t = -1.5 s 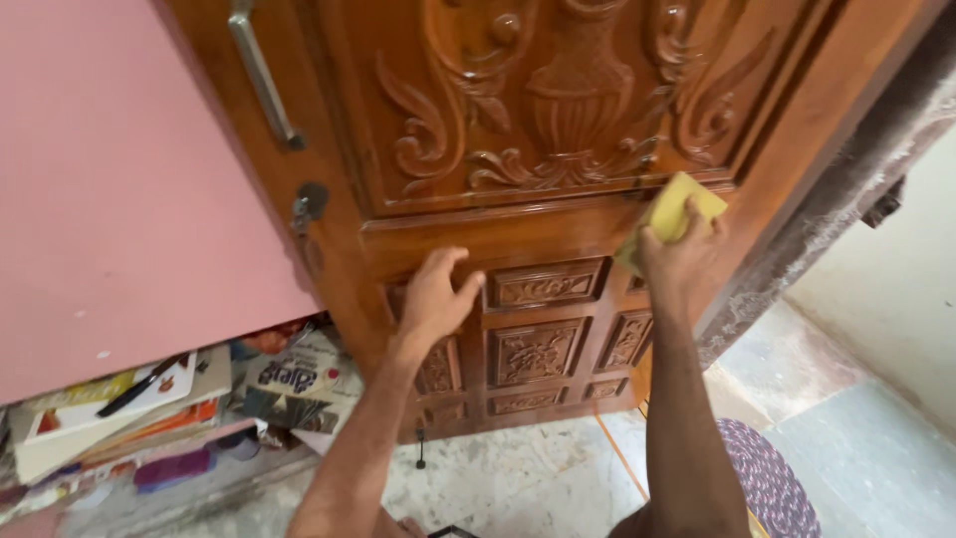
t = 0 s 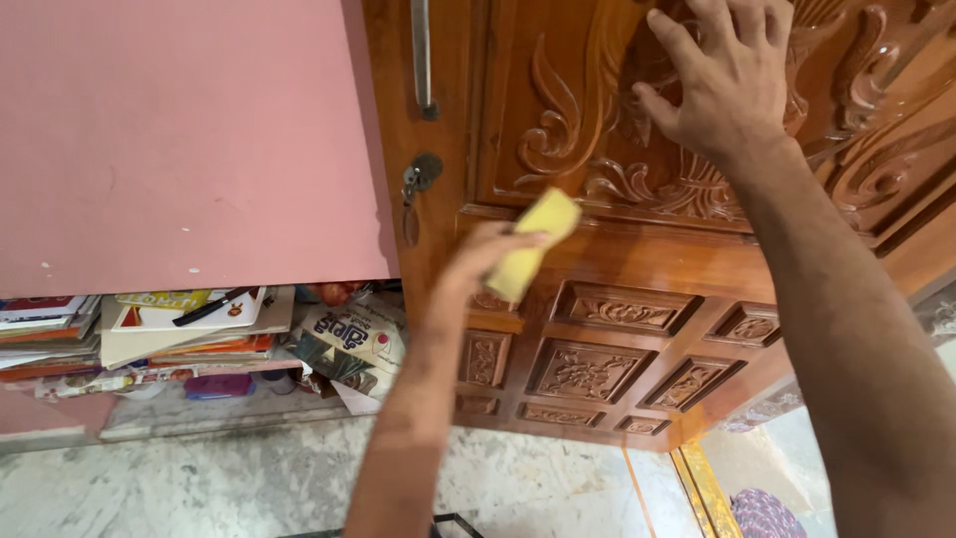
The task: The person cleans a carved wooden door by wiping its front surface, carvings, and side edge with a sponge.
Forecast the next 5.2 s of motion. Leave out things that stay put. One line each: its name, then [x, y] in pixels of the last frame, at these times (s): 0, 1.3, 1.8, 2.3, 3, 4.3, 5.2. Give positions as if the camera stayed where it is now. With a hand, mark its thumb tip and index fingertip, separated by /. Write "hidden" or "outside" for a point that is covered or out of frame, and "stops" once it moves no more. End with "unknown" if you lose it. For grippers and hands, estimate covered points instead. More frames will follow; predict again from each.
yellow sponge: [533, 244] [517, 218] [525, 205] [535, 15] [531, 256] [586, 203] [563, 86]
left hand: [539, 244]/[527, 242] [503, 210]/[491, 200] [514, 216]/[501, 173] [537, 8]/outside [530, 249]/[498, 224] [585, 232]/[585, 164] [574, 144]/[583, 59]
right hand: [649, 90]/[670, 33] [636, 108]/[660, 32] [638, 102]/[657, 31] [634, 102]/[659, 32] [635, 98]/[656, 33] [643, 93]/[667, 29] [645, 91]/[672, 21]

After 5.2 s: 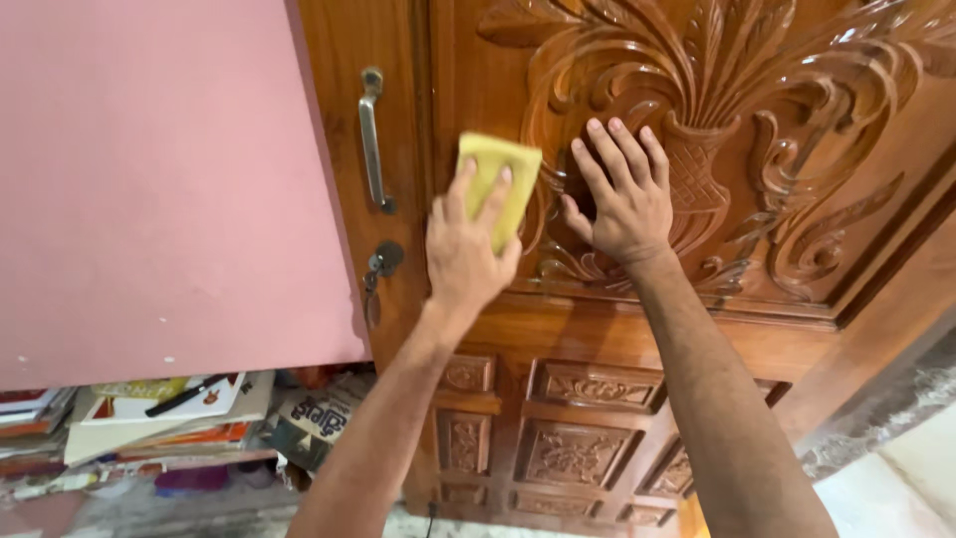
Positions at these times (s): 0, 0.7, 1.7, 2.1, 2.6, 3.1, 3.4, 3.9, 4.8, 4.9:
yellow sponge: [494, 191] [517, 189] [594, 210] [609, 290] [617, 298] [702, 302] [613, 295] [770, 328] [795, 319] [831, 339]
left hand: [511, 238]/[507, 171] [541, 234]/[523, 172] [488, 156]/[514, 109] [496, 165]/[498, 114] [495, 168]/[499, 120] [496, 165]/[504, 121] stops
right hand: [568, 191]/[579, 138] [601, 177]/[607, 119] [597, 260]/[634, 197] [637, 321]/[641, 260] [625, 331]/[636, 282] [706, 336]/[730, 301] [615, 336]/[636, 304] [756, 339]/[804, 327] [788, 335]/[829, 312] [825, 341]/[867, 332]

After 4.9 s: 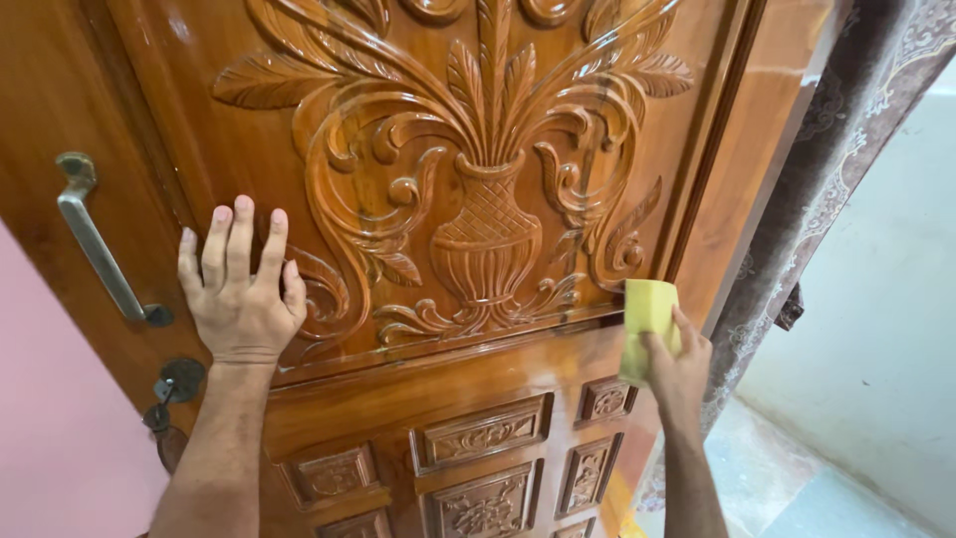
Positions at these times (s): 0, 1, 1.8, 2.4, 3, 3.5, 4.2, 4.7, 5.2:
yellow sponge: [648, 329] [651, 319] [614, 318] [674, 327] [590, 323] [517, 322] [579, 307] [552, 333] [606, 308]
left hand: [289, 257]/[280, 214] [410, 314]/[416, 278] [400, 310]/[414, 277] [401, 311]/[416, 278] [401, 312]/[413, 279] [401, 312]/[416, 279] stops
right hand: [644, 333]/[670, 313] [647, 329]/[646, 299] [617, 341]/[613, 309] [668, 330]/[685, 302] [587, 344]/[593, 308] [532, 368]/[520, 333] [595, 329]/[579, 293] [561, 376]/[544, 332] [591, 361]/[590, 310]

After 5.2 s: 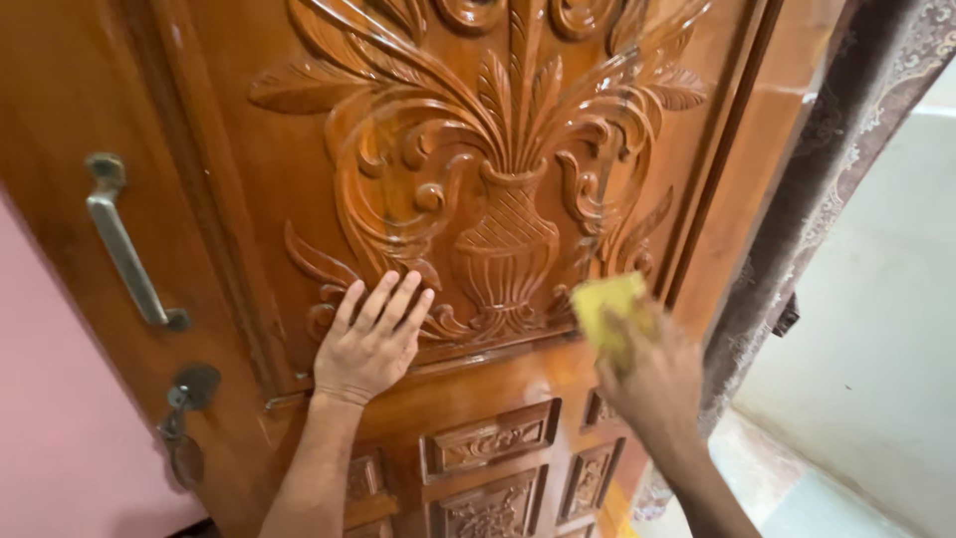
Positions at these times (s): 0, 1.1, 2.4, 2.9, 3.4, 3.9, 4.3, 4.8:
yellow sponge: [612, 317] [610, 308] [577, 316] [624, 334] [657, 324] [668, 258] [745, 239] [702, 292]
right hand: [599, 369]/[596, 318] [596, 320]/[619, 279] [571, 358]/[571, 312] [631, 356]/[629, 319] [662, 352]/[654, 318] [659, 277]/[673, 230] [733, 275]/[750, 222] [688, 318]/[696, 270]

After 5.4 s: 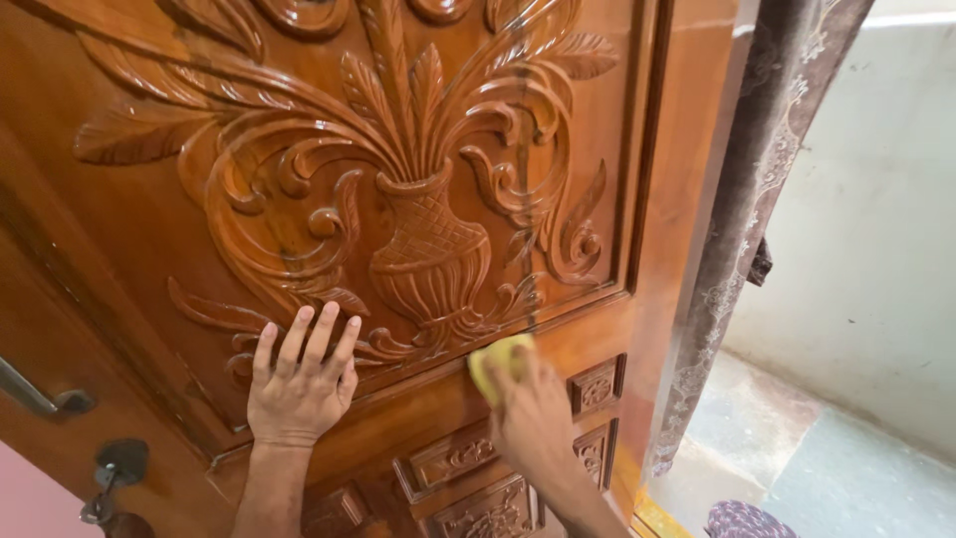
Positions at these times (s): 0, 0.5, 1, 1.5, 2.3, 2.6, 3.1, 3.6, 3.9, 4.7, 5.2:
yellow sponge: [502, 371] [622, 318] [434, 409] [512, 384] [445, 416] [244, 513] [302, 470] [130, 463] [272, 463] [2, 452] outside
left hand: [347, 355]/[356, 319] [347, 352]/[354, 315] [340, 353]/[352, 313] [341, 355]/[351, 315] [367, 469]/[338, 442] [257, 504]/[218, 481] [316, 493]/[264, 462] [140, 464]/[50, 486] [259, 462]/[219, 479] [18, 461]/outside outside
right hand: [503, 401]/[488, 352] [613, 327]/[641, 290] [427, 427]/[449, 377] [509, 386]/[546, 356] [435, 431]/[460, 380] outside [400, 433]/[391, 384] [396, 451]/[396, 377] [393, 445]/[399, 374] [401, 434]/[403, 366] [404, 439]/[404, 369]

